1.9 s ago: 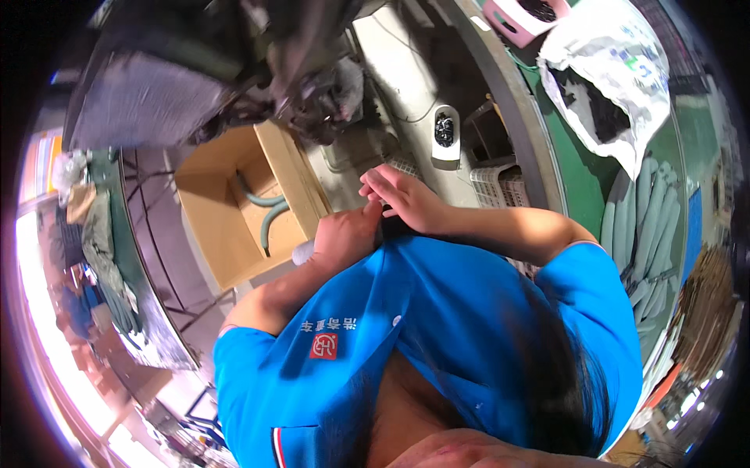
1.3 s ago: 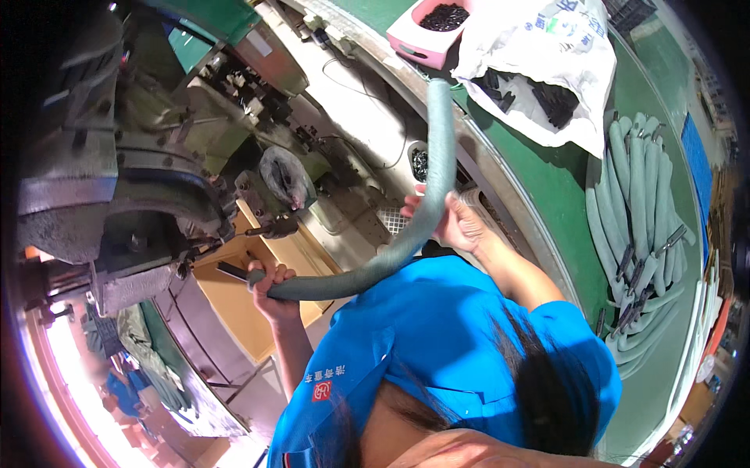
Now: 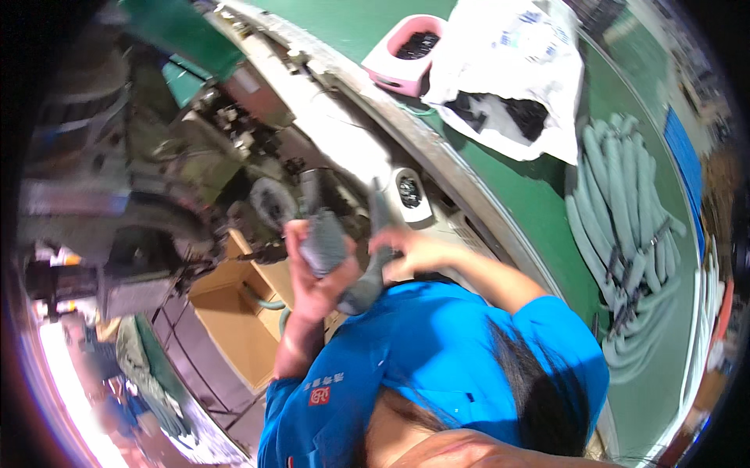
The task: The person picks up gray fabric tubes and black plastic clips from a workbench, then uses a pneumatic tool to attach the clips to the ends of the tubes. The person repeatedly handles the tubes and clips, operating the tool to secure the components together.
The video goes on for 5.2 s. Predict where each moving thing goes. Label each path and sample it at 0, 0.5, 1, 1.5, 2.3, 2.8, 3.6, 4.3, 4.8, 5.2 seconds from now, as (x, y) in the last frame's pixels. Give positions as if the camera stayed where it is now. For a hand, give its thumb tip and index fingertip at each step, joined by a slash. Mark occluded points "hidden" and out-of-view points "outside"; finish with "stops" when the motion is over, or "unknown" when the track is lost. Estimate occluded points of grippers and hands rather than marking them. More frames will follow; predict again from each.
gray fabric-covered curved tube: (360, 292) (333, 293) (347, 302) (319, 315) (265, 331) (264, 320) (263, 322) (262, 357) (280, 374) (273, 377)
black plastic clip: hidden hidden (404, 218) (366, 271) (264, 242) (255, 247) (290, 217) (261, 272) (274, 300) (263, 302)
left hand: (354, 262)/(316, 233) (349, 301)/(326, 273) (359, 325)/(343, 295) (370, 352)/(353, 324) (271, 308)/(254, 284) (268, 295)/(253, 272) (267, 292)/(252, 265) (273, 339)/(259, 306) (288, 356)/(273, 325) (281, 357)/(262, 328)
right hand: (389, 280)/(377, 254) (489, 127)/(488, 118) (405, 190)/(394, 210) (349, 248)/(359, 260) (255, 227)/(253, 221) (238, 225)/(237, 217) (270, 190)/(273, 177) (270, 189)/(271, 175) (292, 178)/(291, 166) (286, 176)/(288, 167)

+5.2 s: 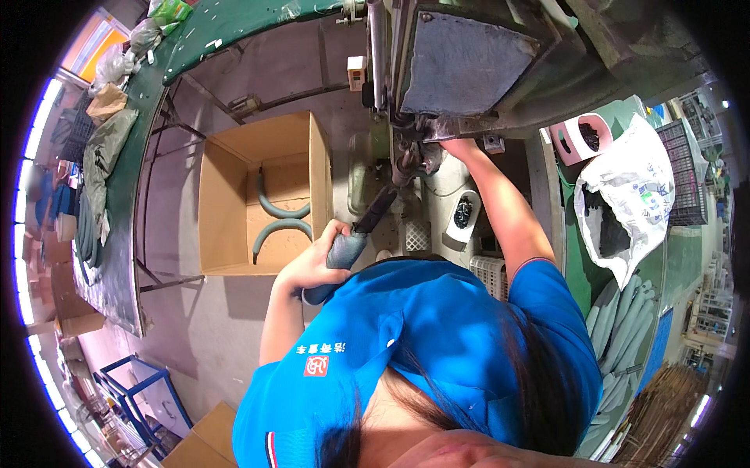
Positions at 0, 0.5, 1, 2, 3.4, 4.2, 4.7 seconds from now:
gray fabric-covered curved tube: (318, 290) (316, 306) (317, 308) (351, 284) (301, 243) (344, 287) (330, 275)
black plastic clip: (377, 208) (358, 222) (360, 223) (415, 244) (421, 276) (415, 284) (407, 258)
left hand: (347, 275)/(348, 232) (337, 289)/(332, 250) (341, 292)/(336, 250) (385, 307)/(388, 249) (357, 292)/(376, 267) (368, 296)/(371, 274) (336, 280)/(342, 256)
right hand: (434, 124)/(437, 119) (437, 135)/(432, 133) (414, 142)/(412, 142) (409, 227)/(417, 237) (432, 277)/(425, 246) (404, 307)/(397, 296) (447, 215)/(442, 237)

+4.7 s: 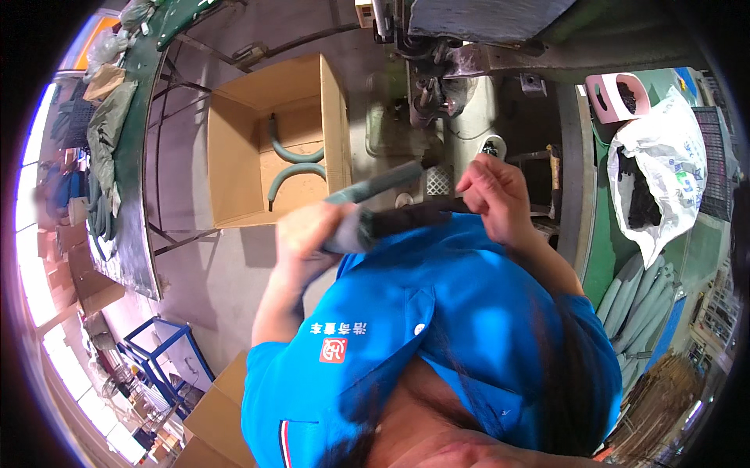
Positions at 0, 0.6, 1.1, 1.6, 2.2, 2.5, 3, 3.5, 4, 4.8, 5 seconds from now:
gray fabric-covered curved tube: (343, 222) (233, 164) hidden hidden hidden hidden (285, 142) stops
gray fabric-covered curved tube with black clip: hidden hidden (539, 420) (541, 426) (588, 403) (683, 351) (543, 244) (398, 190) (376, 120) (354, 142) (354, 143)
left hand: (344, 235)/(349, 209) (344, 158)/(336, 128) (428, 185)/(438, 167) (463, 211)/(477, 199) (485, 230)/(499, 221) (595, 298)/(645, 266) (473, 242)/(499, 208) (396, 194)/(390, 170) (383, 128)/(378, 99) (377, 122)/(370, 89) (378, 123)/(372, 90)
right hand: (473, 166)/(466, 191) (509, 181)/(499, 194) (557, 371)/(559, 379) (544, 398)/(542, 398) (603, 422)/(596, 426) (651, 355)/(646, 356) (622, 226)/(583, 232) (471, 117)/(472, 148) (461, 74)/(458, 66) (453, 73)/(446, 94) (454, 69)/(447, 89)

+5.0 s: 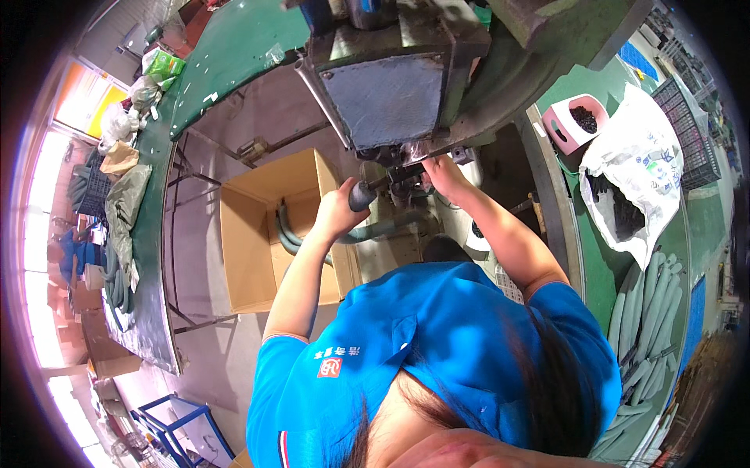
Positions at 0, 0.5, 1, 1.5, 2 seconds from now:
gray fabric-covered curved tube with black clip: (347, 229) (338, 227) (336, 278) (344, 273) (363, 282)
left hand: (366, 209)/(357, 182) (363, 201)/(356, 179) (351, 281)/(347, 268) (356, 278)/(351, 260) (373, 294)/(370, 270)
right hand: (421, 150)/(419, 169) (428, 145)/(429, 164) (471, 169)/(457, 165) (403, 166)/(400, 159) (445, 184)/(418, 189)

